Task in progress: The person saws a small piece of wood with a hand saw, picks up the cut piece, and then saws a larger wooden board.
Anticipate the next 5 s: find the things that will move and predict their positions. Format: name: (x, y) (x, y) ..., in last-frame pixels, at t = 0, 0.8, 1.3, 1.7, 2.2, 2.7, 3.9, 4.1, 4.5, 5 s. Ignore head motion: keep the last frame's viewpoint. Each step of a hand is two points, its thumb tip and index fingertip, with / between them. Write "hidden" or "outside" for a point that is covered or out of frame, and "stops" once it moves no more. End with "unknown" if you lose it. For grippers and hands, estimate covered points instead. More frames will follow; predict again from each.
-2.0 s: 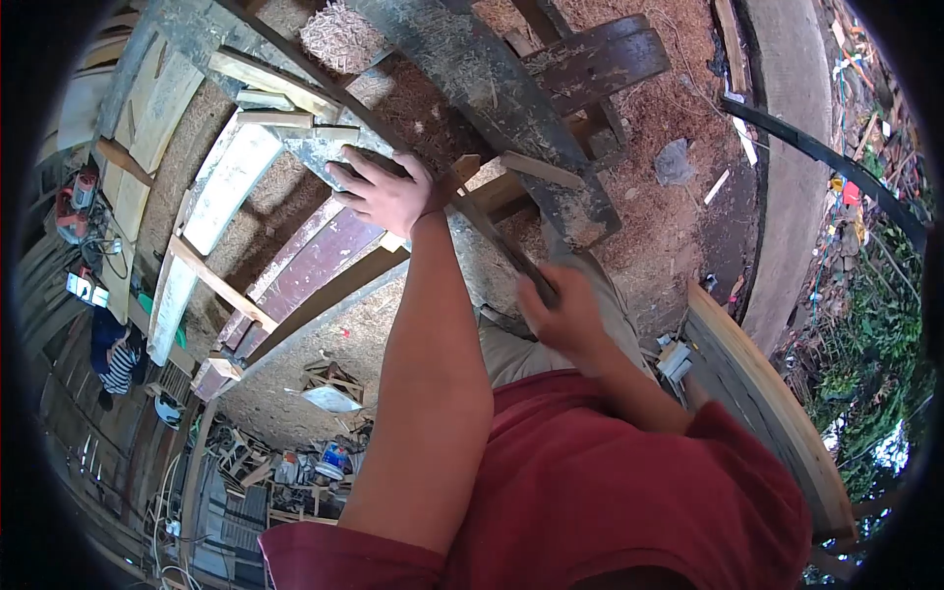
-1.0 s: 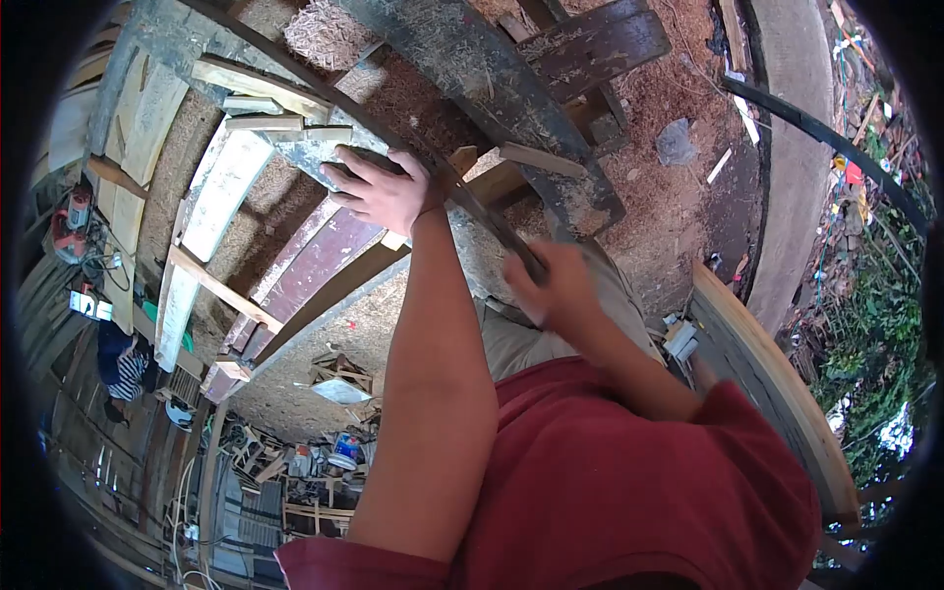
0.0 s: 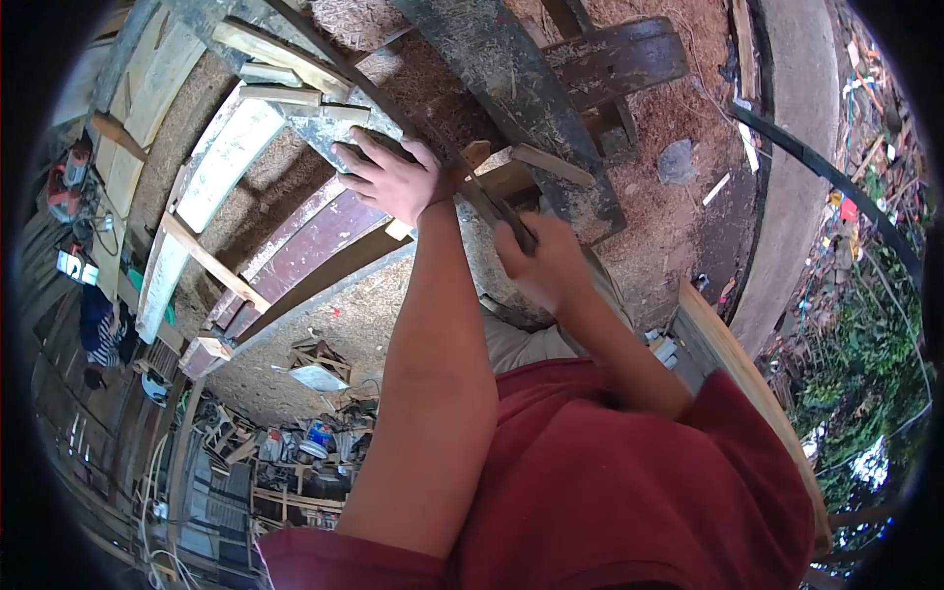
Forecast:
hand saw: (463, 181) (495, 217) (460, 181) (487, 203) (500, 220) (492, 202) (483, 171) (486, 174) (497, 179) (500, 189)
small pointed wood piece: (453, 173) (453, 175) (449, 177) (449, 186) (447, 192) (450, 182) (449, 186) (448, 189) stops
left hand: (403, 146)/(352, 133) (398, 141)/(353, 130) (399, 142)/(351, 130) (416, 146)/(359, 129) (414, 142)/(361, 129) (397, 149)/(345, 152) stops
right hand: (499, 229)/(513, 245) (544, 286)/(558, 306) (499, 232)/(517, 249) (506, 252)/(514, 278) (511, 264)/(517, 278) (515, 249)/(524, 260) (533, 217)/(540, 229) (535, 221)/(544, 233) (541, 228)/(550, 239) (541, 238)/(552, 247)

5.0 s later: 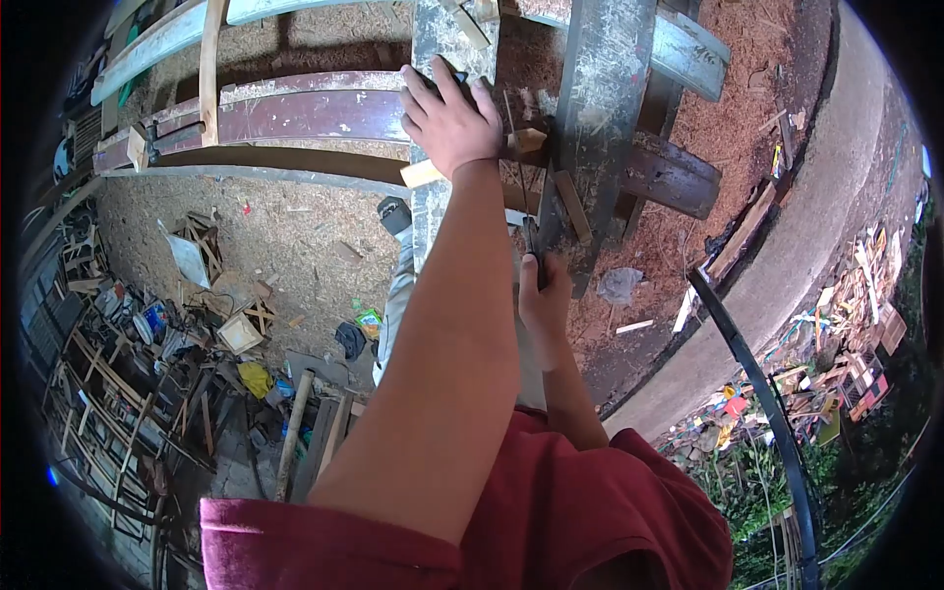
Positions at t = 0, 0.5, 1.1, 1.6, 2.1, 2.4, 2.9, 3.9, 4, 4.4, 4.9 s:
hand saw: (524, 192) (529, 205) (515, 174) (524, 197) (519, 168) (523, 189) (521, 189) (520, 166) (526, 202) (533, 219) (550, 257)
right hand: (529, 256)/(529, 270) (541, 270)/(541, 278) (532, 244)/(532, 256) (540, 258)/(539, 266) (533, 235)/(533, 247) (542, 253)/(541, 265) (543, 255)/(543, 268) (536, 241)/(535, 246) (543, 266)/(541, 272) (544, 271)/(546, 288) (559, 311)/(560, 325)

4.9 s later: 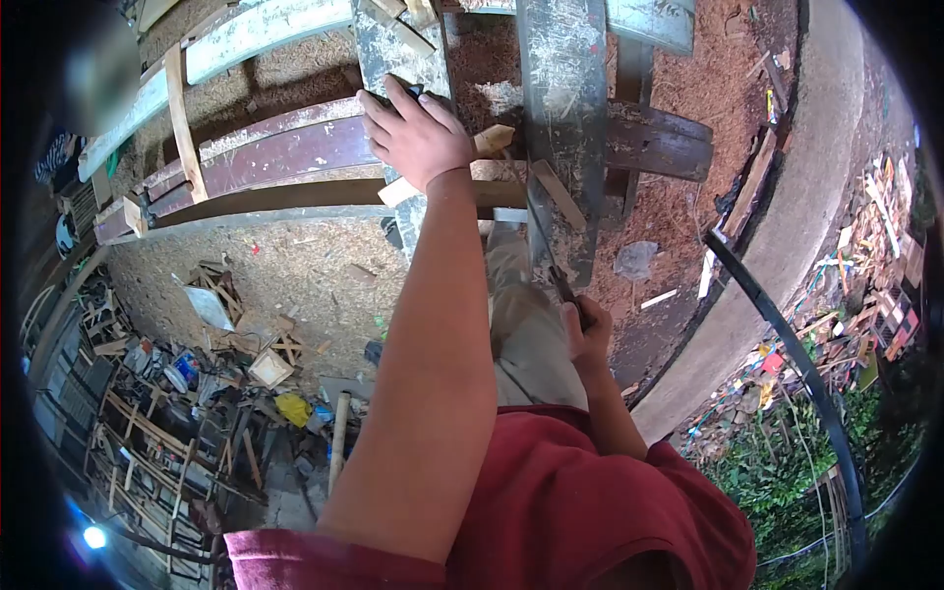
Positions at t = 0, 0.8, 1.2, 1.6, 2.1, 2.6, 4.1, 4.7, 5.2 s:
hand saw: (546, 251) (618, 320) (563, 496) outside (391, 393) (424, 272) (392, 351) stops
small pointed wood piece: (457, 161) (456, 172) (428, 454) (363, 581) (336, 510) (354, 468) (310, 539) (327, 551) (333, 533)
left hand: (424, 99)/(385, 79) (447, 197)/(433, 176) (401, 466)/(394, 447) (356, 586)/(352, 575) (348, 518)/(340, 502) (366, 481)/(347, 467) (313, 537)/(309, 523) (323, 555)/(319, 544) (339, 538)/(326, 526)
right hand: (563, 304)/(568, 318) (625, 349)/(622, 368) (559, 429)/(570, 428) outside/(376, 578) (425, 386)/(445, 355) (458, 304)/(466, 283) (322, 544)/(315, 549) (289, 564)/(328, 543) (301, 552)/(333, 524)

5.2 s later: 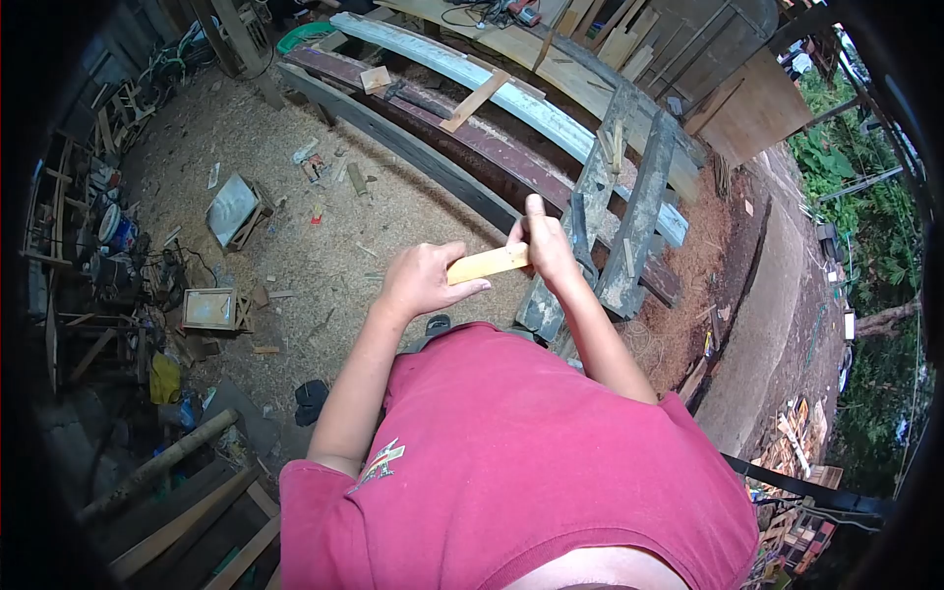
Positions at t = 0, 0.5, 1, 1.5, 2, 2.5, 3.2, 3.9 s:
hand saw: (578, 236) (578, 236) (586, 240) (583, 240) (600, 249) (656, 266) (649, 264) (643, 252)
small pointed wood piece: (485, 264) (517, 239) (553, 242) (587, 235) (589, 247) stops
left hand: (480, 277)/(456, 269) (515, 255)/(497, 243) (547, 256)/(537, 241) (583, 251)/(573, 237) (591, 263)/(577, 257) (593, 247)/(589, 240) (594, 211)/(582, 199) (594, 213)/(581, 198)
right hand: (534, 194)/(512, 249) (574, 244)/(570, 264) (570, 285)/(578, 272) (577, 292)/(580, 274) (607, 277)/(610, 273) (663, 285)/(657, 289) (657, 284)/(653, 292) (655, 270)/(652, 282)

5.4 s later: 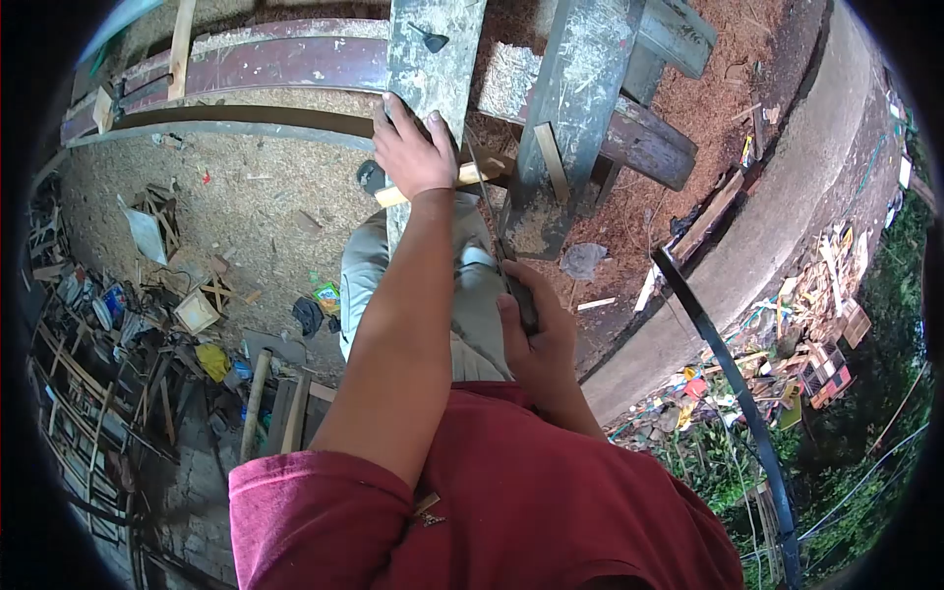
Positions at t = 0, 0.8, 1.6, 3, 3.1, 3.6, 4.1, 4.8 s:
hand saw: (494, 236) (521, 264) (235, 181) (159, 39) (160, 27) (173, 27) stops
small pointed wood piece: (447, 180) (445, 166) (315, 92) (243, 77) (242, 76) (253, 71) (262, 67) (264, 72)
left hand: (435, 115)/(387, 95) (440, 150)/(423, 131) (257, 148)/(242, 143) (176, 41)/(159, 51) (174, 42)/(161, 51) (181, 37)/(166, 48) stops
right hand: (502, 297)/(511, 265) (531, 318)/(533, 292) (268, 234)/(265, 201) (162, 40)/(175, 21) (163, 24)/(177, 6) (173, 34)/(183, 17) (169, 34)/(179, 19) (171, 27)/(181, 16)

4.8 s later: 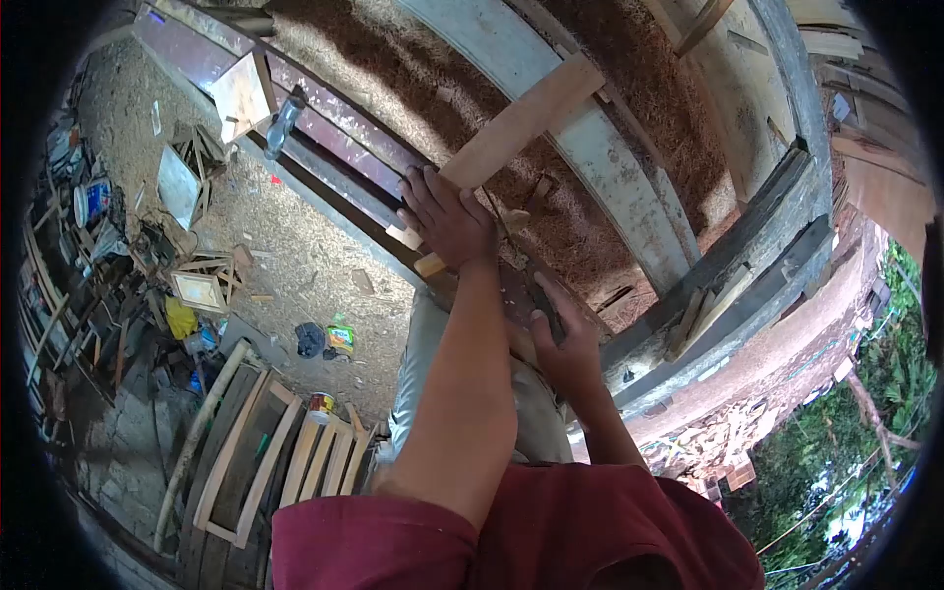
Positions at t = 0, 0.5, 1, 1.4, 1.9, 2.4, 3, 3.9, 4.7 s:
hand saw: (516, 258) (511, 237) (526, 266) (527, 262) (525, 275) (548, 315) (553, 355) (603, 401) (604, 373)
small pointed wood piece: (475, 242) (472, 249) (470, 249) (468, 247) (468, 234) (501, 250) stops
wooden T-square board: (509, 131) (509, 131) (509, 131) (509, 131) (509, 131) (502, 141) (516, 175) (649, 178) (688, 150)
left hand: (463, 187)/(424, 169) (463, 184)/(421, 166) (466, 184)/(424, 165) (466, 185)/(424, 166) (472, 191)/(426, 168) (463, 217)/(440, 191) (485, 257)/(468, 224) (592, 267)/(575, 231) (656, 205)/(651, 191)
right hand: (545, 320)/(544, 285) (529, 295)/(535, 262) (546, 330)/(551, 292) (542, 322)/(549, 284) (545, 317)/(550, 287) (553, 355)/(561, 328) (552, 387)/(566, 357) (602, 429)/(614, 403) (597, 402)/(608, 377)

